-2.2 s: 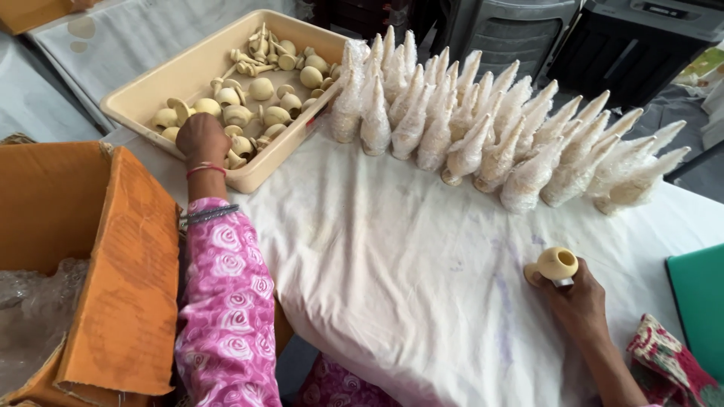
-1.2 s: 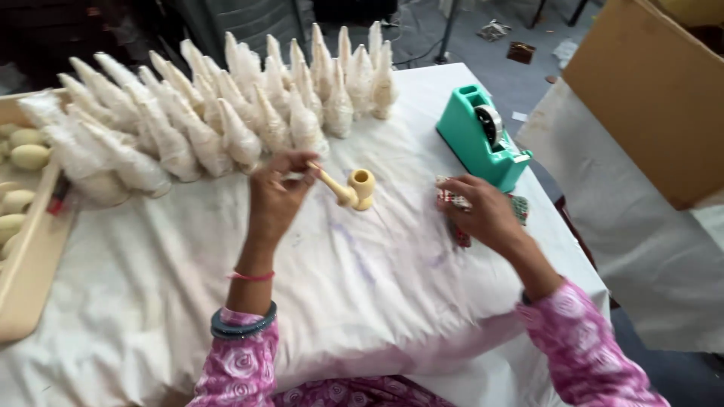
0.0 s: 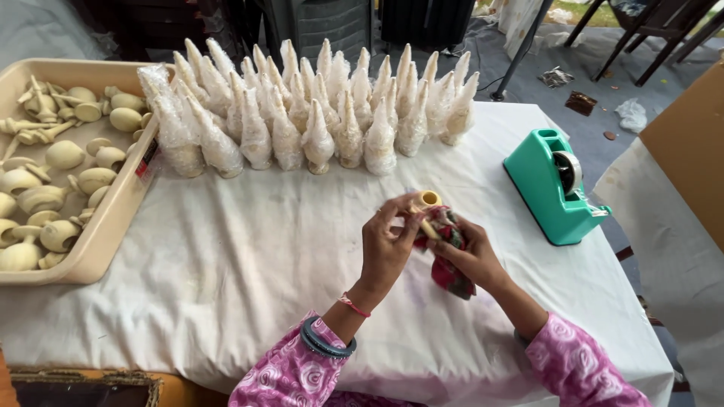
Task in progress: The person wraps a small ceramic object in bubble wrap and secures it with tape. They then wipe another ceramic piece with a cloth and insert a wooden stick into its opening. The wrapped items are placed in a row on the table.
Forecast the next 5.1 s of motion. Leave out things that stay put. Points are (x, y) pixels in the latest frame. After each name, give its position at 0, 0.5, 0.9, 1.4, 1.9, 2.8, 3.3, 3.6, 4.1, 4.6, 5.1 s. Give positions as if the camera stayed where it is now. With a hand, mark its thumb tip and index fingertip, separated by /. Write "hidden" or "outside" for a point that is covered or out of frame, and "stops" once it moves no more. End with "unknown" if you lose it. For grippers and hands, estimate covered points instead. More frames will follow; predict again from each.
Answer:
cream round footed pot: (429, 202) (429, 202) (429, 202) (427, 212) (428, 206) (429, 206) (427, 203) (426, 205) (428, 219) (425, 216) (431, 218)
cream tapered stick stopper: (427, 226) (434, 231) (408, 209) (446, 187) (443, 178) (440, 181) (448, 178) (434, 172) (444, 185) stops
red floral cloth: (449, 251) (458, 255) (504, 242) (525, 239) stops
left hand: (424, 212)/(418, 195) (432, 225)/(433, 222) (403, 204)/(403, 206) (434, 199)/(418, 173) (444, 218)/(427, 186) (444, 218)/(427, 190) (440, 212)/(419, 182) (438, 214)/(427, 192) (446, 234)/(444, 218) (444, 225)/(425, 199) (448, 232)/(436, 206)
right hand: (431, 247)/(427, 227) (445, 237)/(438, 225) (485, 235)/(505, 232) (444, 207)/(441, 194) (436, 188)/(435, 178) (433, 192)/(432, 165) (430, 192)/(421, 182) (440, 183)/(422, 178) (429, 203)/(411, 205) (426, 194)/(414, 197) (432, 202)/(414, 195)

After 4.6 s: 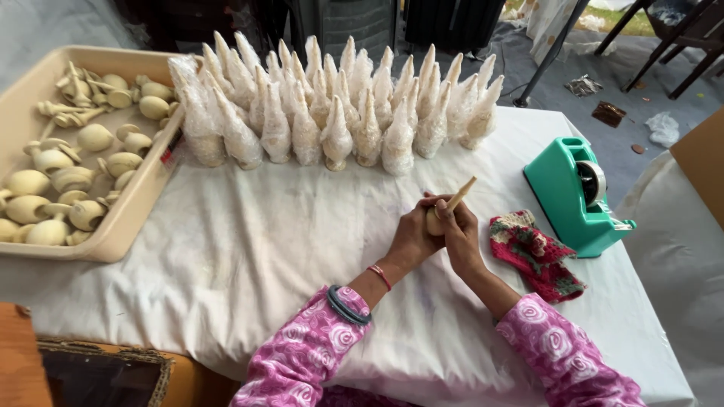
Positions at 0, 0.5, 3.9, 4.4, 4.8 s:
cream round footed pot: (437, 222) (443, 224) (432, 209) stops
cream tapered stick stopper: (457, 197) (456, 193) (438, 180) (445, 181) (446, 180)
right hand: (441, 200)/(428, 202) (446, 208)/(428, 199) (427, 222)/(442, 185) stops

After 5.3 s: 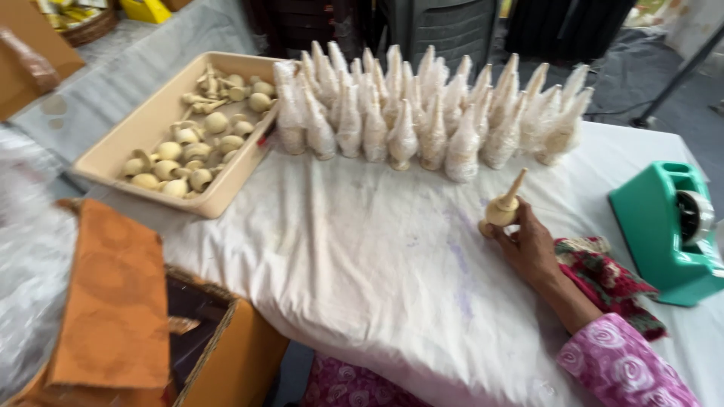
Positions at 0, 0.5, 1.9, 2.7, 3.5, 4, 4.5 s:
clear bubble wrap sheet: (28, 254) (181, 115) (475, 235) (460, 240) (454, 229) (436, 235) (428, 254)
left hand: (183, 170)/(199, 157) (164, 104)/(171, 95) (448, 217)/(446, 206) (437, 209)/(442, 203) (414, 197)/(419, 202) (416, 205)/(410, 187) (375, 237)/(367, 217)
right hand: (492, 230)/(511, 195) (497, 233)/(518, 200) (510, 232)/(501, 235) (492, 239)/(495, 215) (523, 226)/(532, 221) (441, 260)/(449, 220) (439, 272)/(462, 218)

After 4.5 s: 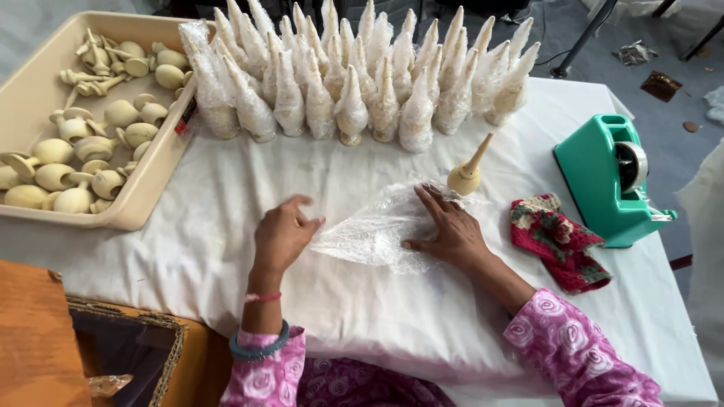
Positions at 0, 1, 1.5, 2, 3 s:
cream round footed pot: (463, 181) (463, 181) (463, 181) (463, 181) (445, 197)
cream tapered stick stopper: (478, 154) (478, 154) (478, 154) (478, 154) (438, 156)
clear bubble wrap sheet: (390, 228) (393, 219) (423, 229) stops
left hand: (333, 221)/(321, 200) (392, 176)/(389, 170) (427, 254)/(420, 194) (429, 258)/(422, 194) (432, 259)/(423, 192)
right hand: (405, 247)/(420, 187) (409, 260)/(415, 191) (486, 241)/(479, 220) (459, 262)/(458, 257) (437, 206)/(443, 175)

